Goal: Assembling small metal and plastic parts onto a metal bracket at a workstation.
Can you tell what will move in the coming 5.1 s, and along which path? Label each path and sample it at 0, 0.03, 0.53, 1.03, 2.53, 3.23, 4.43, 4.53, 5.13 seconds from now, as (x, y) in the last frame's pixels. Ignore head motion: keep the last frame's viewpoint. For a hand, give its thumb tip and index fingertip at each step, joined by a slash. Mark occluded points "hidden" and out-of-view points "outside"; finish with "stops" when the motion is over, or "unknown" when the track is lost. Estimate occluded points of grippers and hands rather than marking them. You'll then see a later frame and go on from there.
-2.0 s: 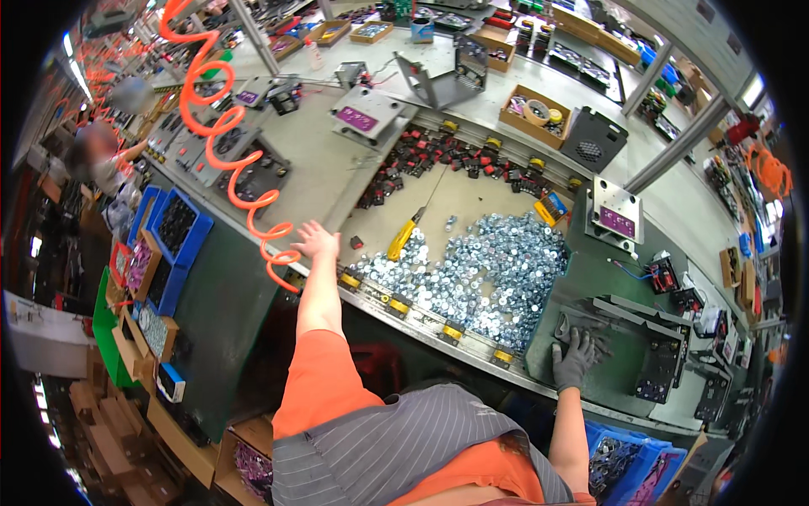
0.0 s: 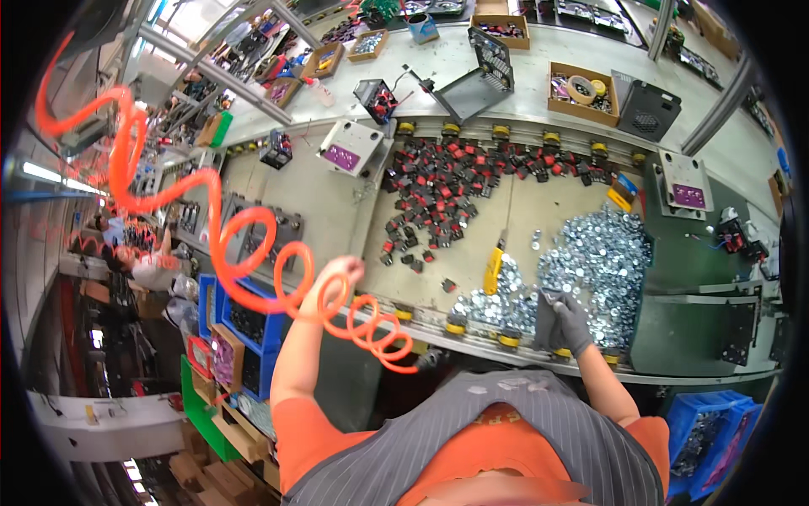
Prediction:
loose gray work glove: (546, 323) (545, 321) (542, 337) (545, 351) (634, 337) (632, 334) (530, 352) (525, 349) (531, 346)
black electronic module with red and blue wires: (375, 99) (375, 99) (375, 99) (383, 99) (300, 223) (315, 206) (348, 231) stops
green conveyor pallet: (695, 278) (695, 278) (695, 278) (695, 278) (699, 289) (701, 282) (518, 260) (518, 264) (511, 261)
left hand: (366, 272)/(364, 270) (367, 250)/(364, 246) (411, 93)/(395, 79) (352, 70)/(359, 71) (268, 213)/(268, 210) (318, 233)/(320, 222) (357, 394)/(344, 394) (360, 391)/(348, 392) (370, 394)/(357, 395)
right hand: (558, 305)/(551, 299) (557, 305)/(550, 298) (559, 335)/(556, 320) (565, 348)/(564, 334) (657, 321)/(665, 311) (637, 326)/(654, 308) (530, 333)/(539, 307) (525, 331)/(532, 305) (530, 323)/(536, 300)

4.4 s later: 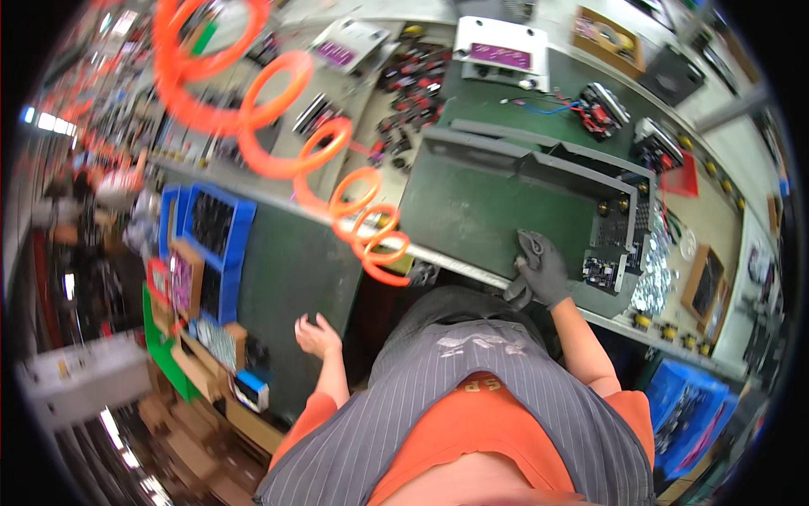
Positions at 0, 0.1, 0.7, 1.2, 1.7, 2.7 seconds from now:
loose gray work glove: (522, 281) (516, 278) (522, 275) (522, 274) (538, 271) (306, 331)
left hand: (321, 316)/(306, 315) (325, 313)/(310, 313) (335, 316)/(321, 317) (369, 325)/(360, 319) (371, 335)/(370, 336) (295, 353)/(282, 348)
right hand: (524, 260)/(536, 233) (519, 257)/(528, 229) (525, 248)/(533, 224) (529, 248)/(539, 225) (546, 243)/(556, 219) (328, 331)/(297, 325)

